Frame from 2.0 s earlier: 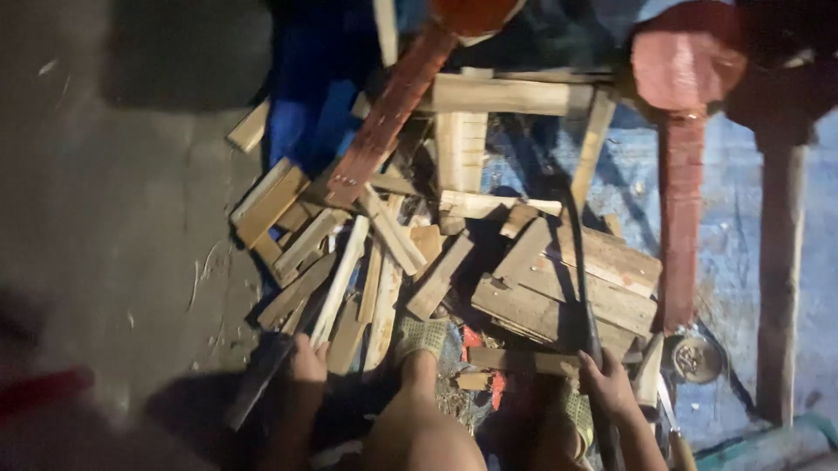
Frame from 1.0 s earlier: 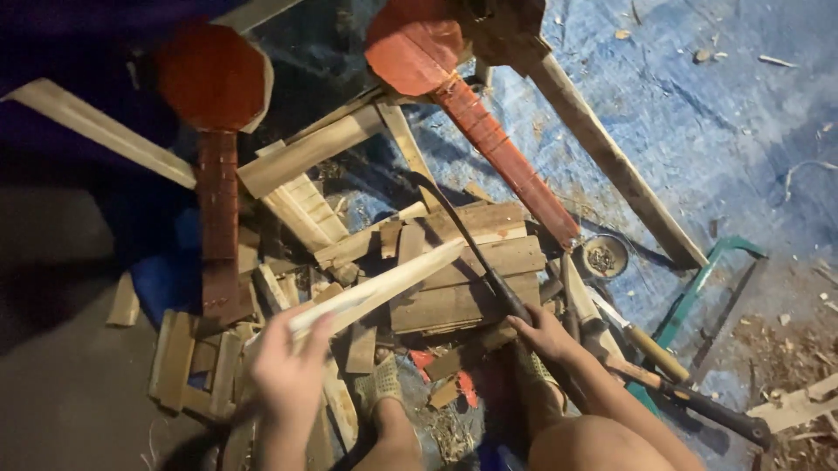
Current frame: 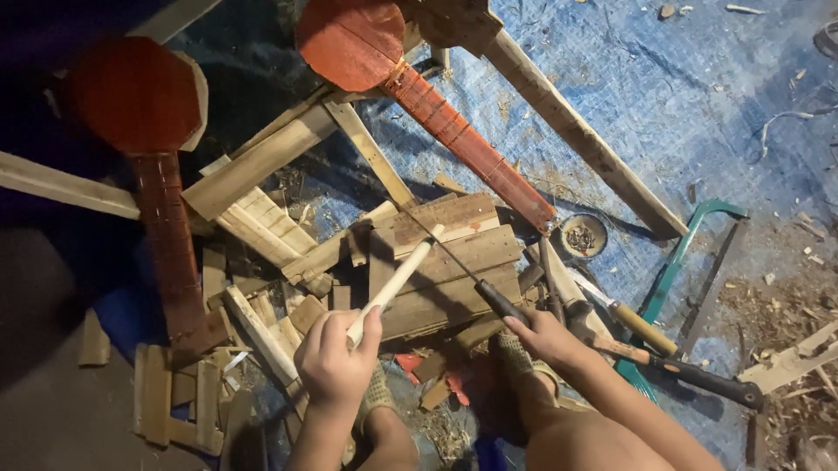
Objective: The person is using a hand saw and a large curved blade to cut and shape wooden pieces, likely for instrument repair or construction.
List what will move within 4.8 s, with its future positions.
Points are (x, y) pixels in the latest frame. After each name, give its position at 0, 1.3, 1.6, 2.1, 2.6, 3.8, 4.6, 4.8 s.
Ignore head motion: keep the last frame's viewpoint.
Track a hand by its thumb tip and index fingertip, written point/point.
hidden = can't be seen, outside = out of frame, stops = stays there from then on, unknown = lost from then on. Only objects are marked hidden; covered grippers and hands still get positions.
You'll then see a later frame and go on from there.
left hand: (369, 309)/(355, 318) (371, 313)/(360, 331) (366, 310)/(353, 328) (363, 316)/(352, 334) (372, 319)/(361, 337) (368, 319)/(356, 335) stops
right hand: (510, 321)/(518, 336) (506, 310)/(517, 322) (500, 324)/(508, 332) (505, 305)/(515, 318) (506, 309)/(512, 317) (506, 304)/(521, 317) (512, 309)/(525, 321) (513, 320)/(519, 327)

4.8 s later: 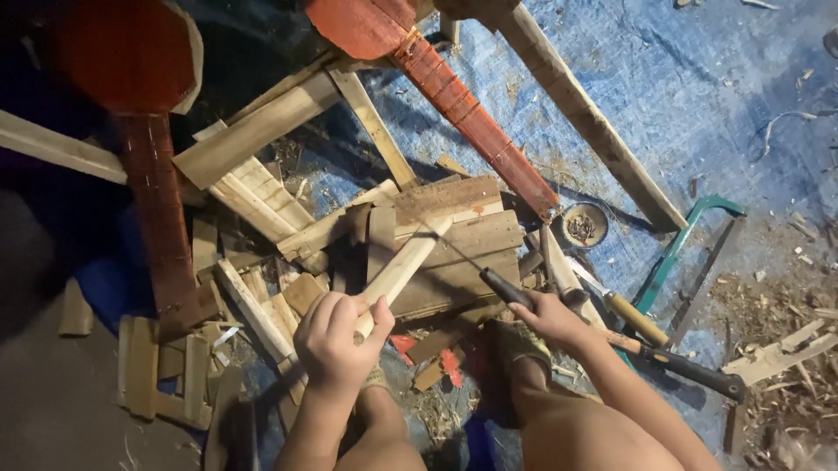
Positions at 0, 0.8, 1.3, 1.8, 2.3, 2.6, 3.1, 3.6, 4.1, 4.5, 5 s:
curved machete with black handle: (467, 259) (465, 256) (476, 245) (479, 246) (473, 258) (481, 263) (486, 261) (462, 274) (447, 281) (452, 273) (453, 262)
left hand: (375, 300)/(364, 313) (364, 298)/(354, 309) (368, 301)/(358, 315) (360, 297)/(350, 314) (365, 295)/(354, 305) (371, 296)/(357, 308) (375, 283)/(356, 296) (371, 294)/(351, 262) (355, 302)/(329, 269) (378, 310)/(369, 273) (378, 311)/(372, 302)
right hand: (517, 309)/(522, 316) (512, 305)/(520, 313) (516, 293)/(528, 309) (519, 295)/(529, 308) (521, 311)/(532, 317) (528, 316)/(540, 328) (539, 317)/(547, 335) (520, 323)/(527, 331) (515, 331)/(524, 335) (516, 328)/(523, 334) (511, 318)/(516, 327)

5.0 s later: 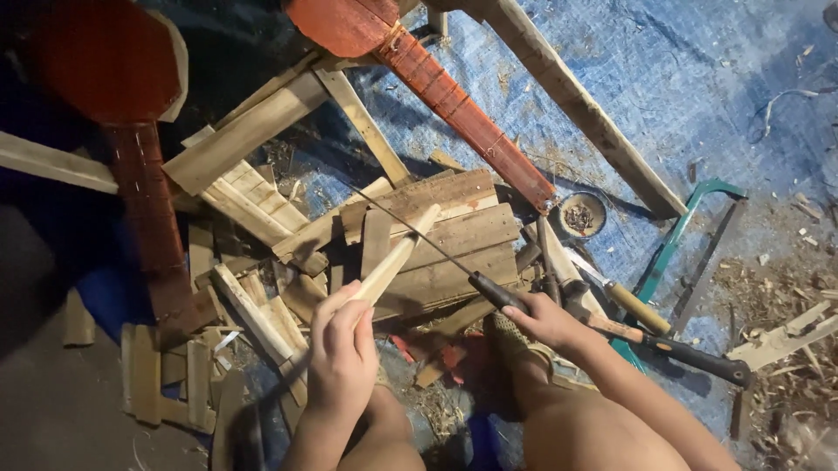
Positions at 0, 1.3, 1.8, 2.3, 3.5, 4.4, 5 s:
right hand: (507, 312)/(513, 322) (494, 311)/(499, 317) (497, 308)/(505, 313) (496, 300)/(501, 305) (498, 293)/(510, 301) (491, 303)/(500, 309) (500, 297)/(504, 309)

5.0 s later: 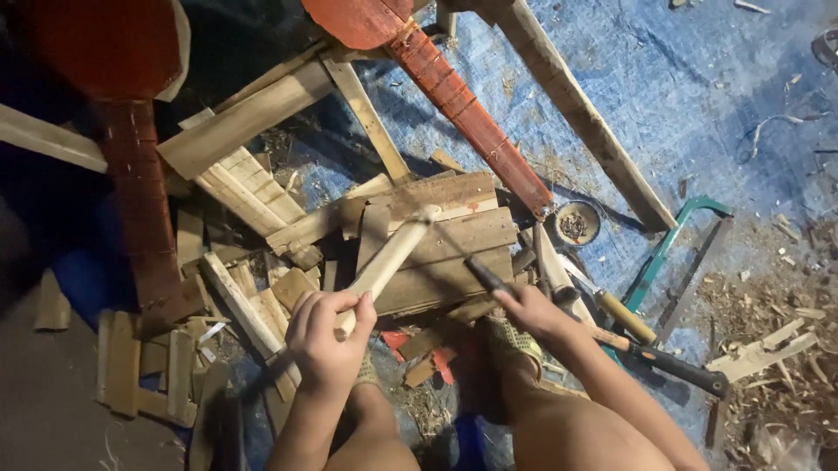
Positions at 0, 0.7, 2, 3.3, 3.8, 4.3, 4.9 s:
left hand: (361, 295)/(353, 301) (366, 295)/(357, 302) (367, 298)/(357, 304) (367, 298)/(358, 301) (370, 298)/(360, 302) (363, 296)/(355, 299) (335, 284)/(324, 289)

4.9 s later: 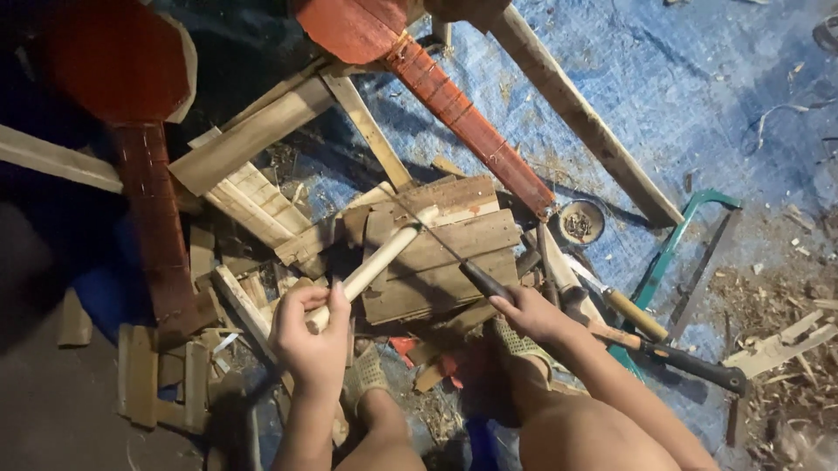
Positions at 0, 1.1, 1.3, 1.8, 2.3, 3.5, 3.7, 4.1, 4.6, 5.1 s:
pale wooden stick: (372, 267) (376, 268) (376, 268) (366, 273) (363, 269) (365, 265) (366, 271) (362, 267) (350, 267) (359, 271)
curved machete with black handle: (450, 251) (449, 250) (452, 239) (437, 253) (419, 252) (424, 246) (440, 242) (440, 245) (441, 247) (428, 259)
left hand: (334, 290)/(323, 296) (337, 297)/(329, 301) (337, 299)/(330, 303) (331, 305)/(325, 307) (329, 306)/(322, 308) (336, 297)/(327, 296) (341, 300)/(334, 299) (332, 294)/(322, 292) (310, 295)/(229, 262) (341, 299)/(260, 279)
right hand: (495, 302)/(505, 316) (495, 293)/(505, 304) (499, 286)/(511, 296) (486, 295)/(493, 303) (477, 297)/(486, 303) (473, 292)/(487, 300) (472, 281)/(493, 302) (477, 287)/(493, 302) (479, 294)/(493, 313) (477, 313)/(486, 323)

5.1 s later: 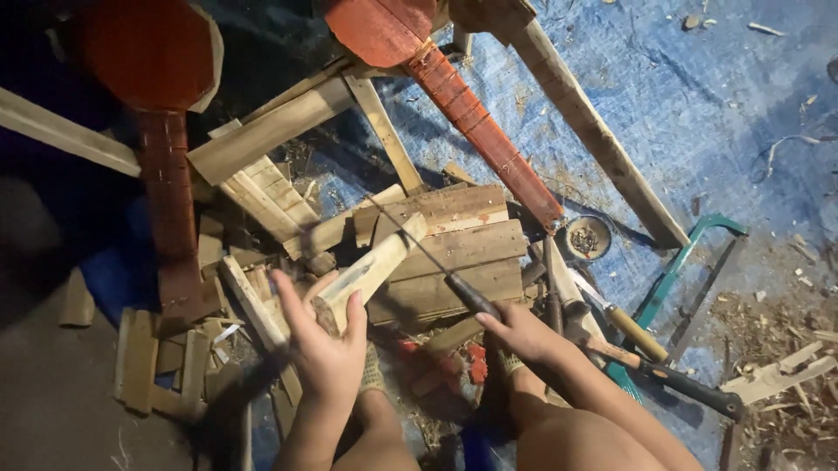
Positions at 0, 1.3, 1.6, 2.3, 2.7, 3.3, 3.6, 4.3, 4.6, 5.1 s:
pale wooden stick: (372, 271) (404, 278) (406, 281) (407, 278) (404, 281) (399, 283) (395, 280) (377, 272) (376, 271) (382, 276)
curved machete with black handle: (436, 263) (444, 269) (441, 268) (447, 277) (420, 282) (445, 258) (415, 286) (450, 257) (425, 267) (451, 261)
left hand: (352, 298)/(276, 274) (383, 328)/(379, 319) (390, 314)/(380, 320) (379, 319)/(375, 328) (381, 320)/(377, 333) (382, 325)/(380, 330) (369, 318)/(368, 327) (346, 308)/(336, 302) (342, 300)/(338, 302) (347, 308)/(347, 322)
right hand: (483, 320)/(491, 330) (494, 321)/(502, 328) (491, 322)/(495, 327) (496, 324)/(497, 326) (487, 340)/(491, 341) (492, 314)/(499, 320) (484, 340)/(489, 342) (485, 304)/(496, 317) (483, 325)/(493, 334) (497, 312)/(506, 325)

